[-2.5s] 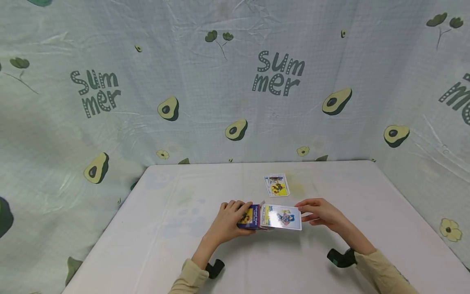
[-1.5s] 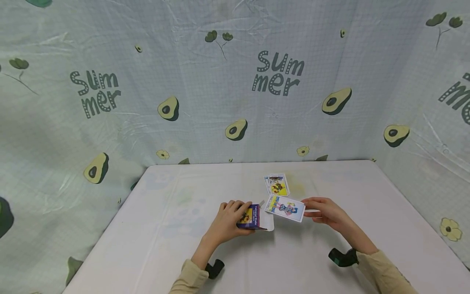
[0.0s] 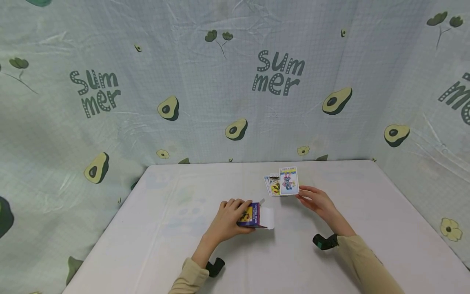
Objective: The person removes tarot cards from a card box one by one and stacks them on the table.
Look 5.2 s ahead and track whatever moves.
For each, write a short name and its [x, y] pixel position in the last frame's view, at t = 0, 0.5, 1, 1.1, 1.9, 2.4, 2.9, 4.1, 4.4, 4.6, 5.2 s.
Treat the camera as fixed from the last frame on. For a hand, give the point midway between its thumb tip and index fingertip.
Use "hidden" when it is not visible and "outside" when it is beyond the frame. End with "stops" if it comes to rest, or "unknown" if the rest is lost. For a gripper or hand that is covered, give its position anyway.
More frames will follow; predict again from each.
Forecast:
tarot card with purple figure: [289, 180] [285, 178] [282, 182] [281, 183] stops
right hand: [298, 189] [294, 186] [291, 186] [291, 187] [289, 190] [291, 191] [290, 194] [278, 207] [271, 210] [268, 211] [266, 213]

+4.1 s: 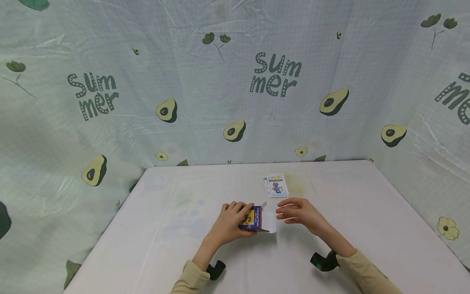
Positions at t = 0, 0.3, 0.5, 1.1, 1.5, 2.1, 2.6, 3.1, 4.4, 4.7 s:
right hand: [276, 208] [269, 211] [266, 212] [264, 214] [262, 216] [262, 219] [263, 218] [264, 215] [278, 212] [279, 211]

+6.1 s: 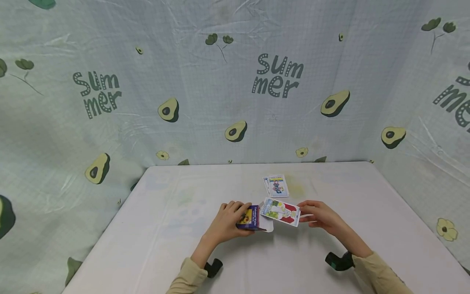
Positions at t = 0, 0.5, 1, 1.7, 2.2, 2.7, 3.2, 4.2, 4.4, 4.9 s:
tarot card with red-robed figure: [281, 212] [282, 204] [283, 199] [284, 183] [283, 180] [282, 178] [281, 181] [280, 185] stops
right hand: [294, 207] [297, 202] [298, 198] [296, 188] [293, 186] [291, 185] [289, 186] [287, 189] stops

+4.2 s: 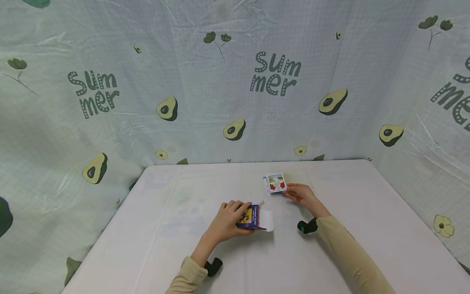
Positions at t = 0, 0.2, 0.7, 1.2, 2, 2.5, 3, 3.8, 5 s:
right hand: [285, 187] [283, 188] [285, 188] [286, 189] [280, 198] [275, 206] [267, 213] [261, 214] [261, 213]

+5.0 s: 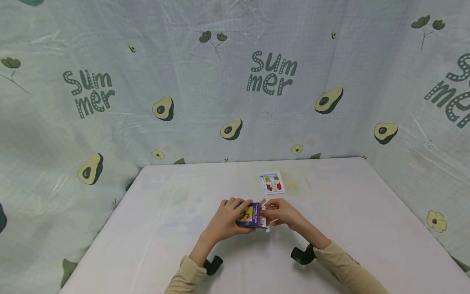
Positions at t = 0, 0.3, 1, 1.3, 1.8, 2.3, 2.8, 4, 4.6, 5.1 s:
tarot card with blue picture: [263, 220] [265, 219] [265, 218] [266, 217] [267, 216] [268, 215] [270, 214] [278, 209] [283, 191] [285, 182]
right hand: [259, 212] [260, 211] [264, 208] [267, 208] [269, 206] [273, 204] [277, 205] [291, 202] [296, 194] [294, 189]

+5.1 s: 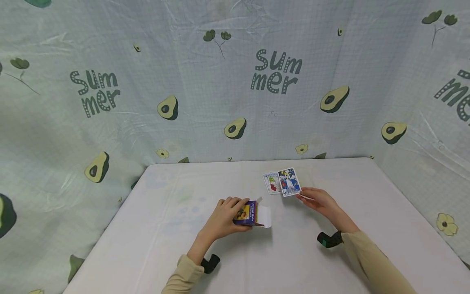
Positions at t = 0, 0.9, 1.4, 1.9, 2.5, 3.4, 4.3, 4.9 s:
tarot card with blue picture: [289, 182] [283, 179] [279, 181] [278, 181] [274, 183] stops
right hand: [298, 189] [291, 185] [286, 185] [286, 186] [289, 188] [290, 187] [281, 198] [273, 206]

